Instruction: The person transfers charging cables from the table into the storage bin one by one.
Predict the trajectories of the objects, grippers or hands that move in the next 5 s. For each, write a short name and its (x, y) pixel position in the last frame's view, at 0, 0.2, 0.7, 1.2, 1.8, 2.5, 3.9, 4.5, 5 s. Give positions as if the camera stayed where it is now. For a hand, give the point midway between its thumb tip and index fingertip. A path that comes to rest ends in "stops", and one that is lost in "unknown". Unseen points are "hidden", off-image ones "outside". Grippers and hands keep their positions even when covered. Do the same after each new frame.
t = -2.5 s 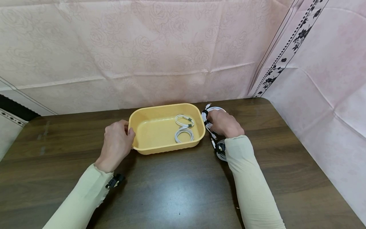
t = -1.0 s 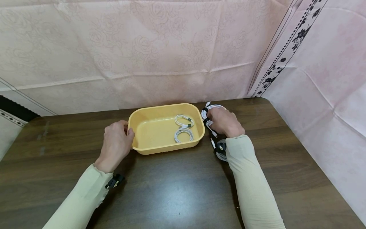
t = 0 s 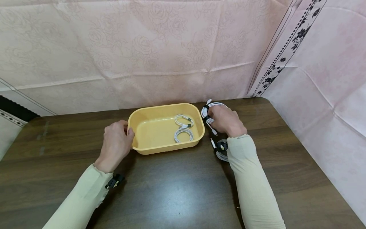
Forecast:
large white coiled cable with black straps: (215, 115) (215, 115) (215, 114) (215, 114) (215, 113) (214, 111) (214, 109) stops

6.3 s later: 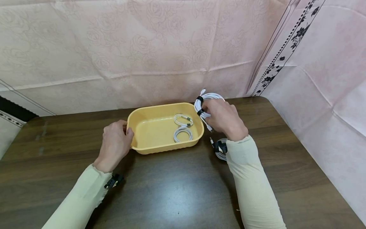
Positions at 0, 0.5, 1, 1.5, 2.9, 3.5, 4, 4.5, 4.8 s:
large white coiled cable with black straps: (210, 107) (210, 106) (209, 106) (206, 106) (204, 107) (200, 108) (198, 109) (195, 109) (194, 109)
right hand: (203, 115) (203, 114) (202, 115) (200, 115) (198, 117) (195, 118) (194, 119) stops

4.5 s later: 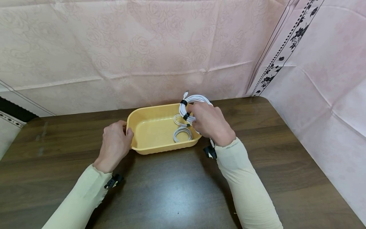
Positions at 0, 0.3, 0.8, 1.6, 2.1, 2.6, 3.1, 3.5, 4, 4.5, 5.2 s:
large white coiled cable with black straps: (195, 109) (194, 109) (192, 109) (185, 111) (181, 113) (179, 114) (174, 115) (171, 117) (169, 117) (167, 118) (164, 120)
right hand: (192, 120) (191, 120) (190, 121) (184, 124) (179, 126) (176, 125) (172, 126) (169, 126) (166, 126) (164, 127) (162, 129)

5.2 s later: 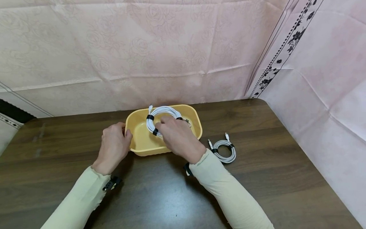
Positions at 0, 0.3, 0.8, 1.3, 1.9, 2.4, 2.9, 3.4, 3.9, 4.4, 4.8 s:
large white coiled cable with black straps: (164, 122) (163, 122) (161, 124) (159, 126) (158, 127) (156, 128) (155, 129) (154, 129) stops
right hand: (161, 131) (160, 131) (158, 133) (157, 136) (156, 136) (154, 136) (153, 137) (152, 139) (150, 139) (151, 140) (150, 142)

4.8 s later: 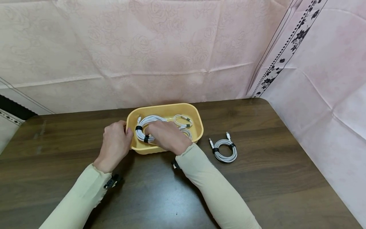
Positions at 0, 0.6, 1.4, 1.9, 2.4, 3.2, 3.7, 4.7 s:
right hand: (151, 141) (151, 141) (150, 141) (149, 141) (149, 141) (151, 140) (154, 137) (160, 138)

